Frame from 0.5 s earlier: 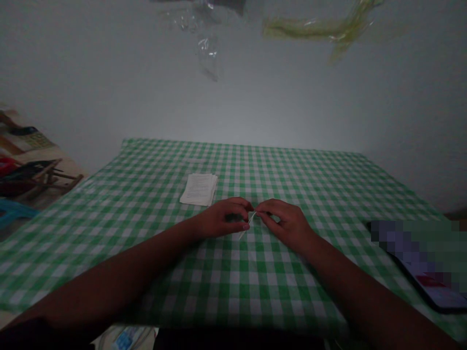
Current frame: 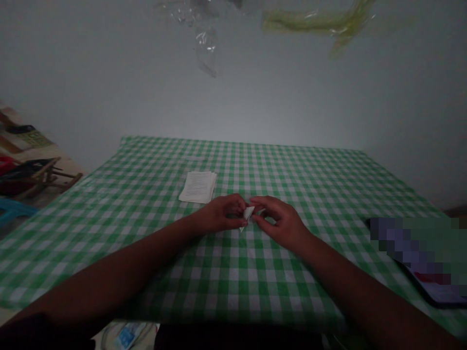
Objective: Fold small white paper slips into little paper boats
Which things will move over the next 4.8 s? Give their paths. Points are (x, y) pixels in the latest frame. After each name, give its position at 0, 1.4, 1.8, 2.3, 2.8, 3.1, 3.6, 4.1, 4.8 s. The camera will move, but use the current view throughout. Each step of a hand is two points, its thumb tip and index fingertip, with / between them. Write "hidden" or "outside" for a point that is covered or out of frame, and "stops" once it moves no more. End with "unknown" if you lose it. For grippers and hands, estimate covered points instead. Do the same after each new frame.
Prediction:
small folded white paper slip: (247, 214) (250, 211) (249, 213) (254, 206) (252, 204) (252, 205) (250, 207) (246, 219) (246, 220)
left hand: (247, 226)/(246, 214) (246, 214)/(251, 204) (246, 211)/(249, 201) (246, 205)/(249, 202) (248, 211)/(248, 210) (247, 210)/(246, 210) (247, 207)/(246, 209) (242, 216)/(247, 214) (243, 216)/(247, 217)
right hand: (254, 218)/(248, 202) (261, 210)/(254, 201) (257, 217)/(245, 205) (252, 218)/(252, 194) (256, 206)/(258, 196) (258, 205)/(260, 199) (258, 208)/(257, 205) (253, 222)/(247, 221) (256, 228)/(250, 220)

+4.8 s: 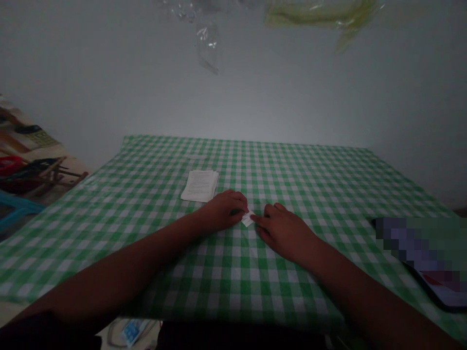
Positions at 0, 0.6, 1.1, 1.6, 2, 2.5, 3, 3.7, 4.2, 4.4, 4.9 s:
small folded white paper slip: (247, 219) (246, 219) (245, 216) (246, 214) (247, 216) (247, 216) (247, 216) (248, 204) (250, 207) stops
left hand: (245, 215)/(249, 215) (243, 213)/(248, 214) (235, 212)/(250, 214) (237, 211)/(249, 213) (238, 213)/(248, 215) (242, 216)/(249, 214) (239, 211)/(248, 214) (244, 204)/(242, 200) (246, 204)/(244, 200) stops
right hand: (258, 226)/(251, 219) (258, 227)/(249, 218) (252, 231)/(242, 218) (244, 236)/(239, 220) (249, 239)/(244, 227) (252, 239)/(245, 229) (252, 232)/(245, 229) (257, 211)/(261, 205) (254, 214)/(260, 209) (254, 213)/(262, 208) (252, 216)/(256, 215)

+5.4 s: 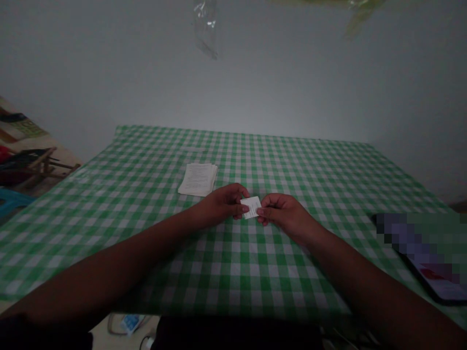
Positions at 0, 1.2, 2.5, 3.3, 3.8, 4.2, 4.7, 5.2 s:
small folded white paper slip: (251, 207) (251, 209) (252, 204) (247, 213) (247, 213) (247, 216) stops
left hand: (251, 210)/(248, 200) (251, 212)/(249, 205) (252, 213)/(251, 194) (246, 208)/(247, 209) (238, 211)/(252, 213) (243, 222)/(249, 215) (246, 219)/(246, 215) (243, 228)/(246, 223)
right hand: (256, 211)/(262, 214) (255, 218)/(253, 218) (254, 218)/(259, 200) (255, 211)/(257, 208) (260, 224)/(258, 227) (257, 219)/(253, 219) (252, 221)/(250, 220) (254, 215)/(248, 215)

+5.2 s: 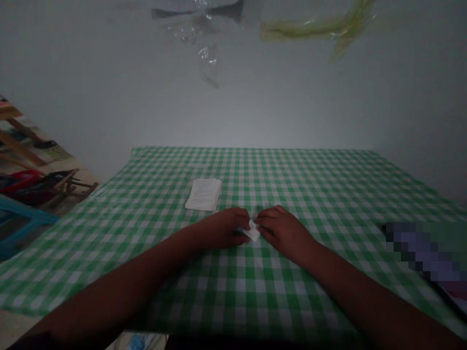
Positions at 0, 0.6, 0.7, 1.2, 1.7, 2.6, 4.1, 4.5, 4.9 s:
left hand: (248, 241)/(252, 236) (250, 236)/(254, 234) (249, 237)/(256, 234) (252, 235)/(253, 236) (251, 232)/(249, 232) (248, 226)/(249, 218) (250, 234)/(256, 219) (249, 234)/(256, 218) (250, 233)/(255, 225)
right hand: (259, 228)/(254, 228) (258, 238)/(254, 230) (259, 241)/(254, 231) (257, 235)/(255, 234) (257, 230)/(259, 233) (254, 221)/(261, 226) (258, 225)/(263, 230) (257, 226)/(263, 230) (255, 223)/(261, 226)

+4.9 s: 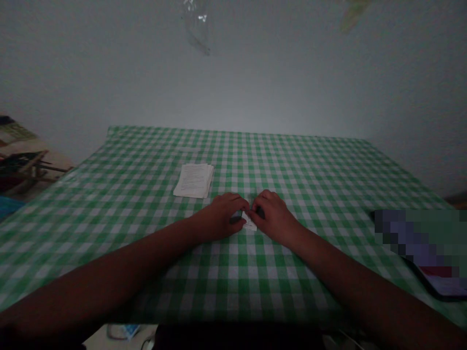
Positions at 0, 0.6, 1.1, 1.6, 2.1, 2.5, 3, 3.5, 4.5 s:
small folded white paper slip: (249, 221) (247, 209) (247, 208) (246, 208) (246, 209) (249, 207) (248, 209) (251, 220) (255, 209)
left hand: (242, 222)/(248, 213) (242, 212)/(242, 207) (242, 212)/(242, 208) (240, 214)/(242, 205) (237, 214)/(242, 204) (241, 211)/(244, 205) (240, 212)/(245, 207) (241, 213)/(247, 209) (246, 212)/(250, 205)
right hand: (248, 211)/(254, 214) (259, 214)/(251, 213) (259, 218)/(244, 206) (270, 206)/(261, 193) (264, 212)/(249, 206) (264, 207)/(254, 198) (256, 211)/(249, 201) (252, 217)/(254, 214) (257, 201)/(264, 206)

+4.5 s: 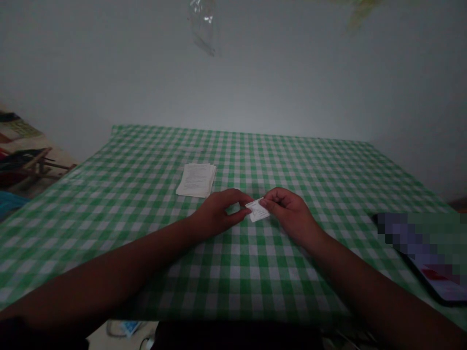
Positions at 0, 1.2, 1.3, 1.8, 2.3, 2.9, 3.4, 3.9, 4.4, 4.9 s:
left hand: (249, 212)/(252, 205) (249, 212)/(247, 212) (250, 212)/(248, 211) (248, 214)/(251, 212) (251, 211)/(247, 209) (254, 215)/(253, 212) (251, 211)/(249, 208) (250, 208)/(247, 204) (252, 212)/(244, 207) (238, 203)/(246, 192)
right hand: (259, 201)/(266, 207) (256, 208)/(265, 203) (257, 208)/(267, 204) (256, 209)/(269, 206) (252, 213)/(263, 206) (253, 216)/(260, 204) (253, 214)/(259, 205) (258, 210)/(256, 203) (255, 211)/(254, 204) (262, 206)/(255, 204)

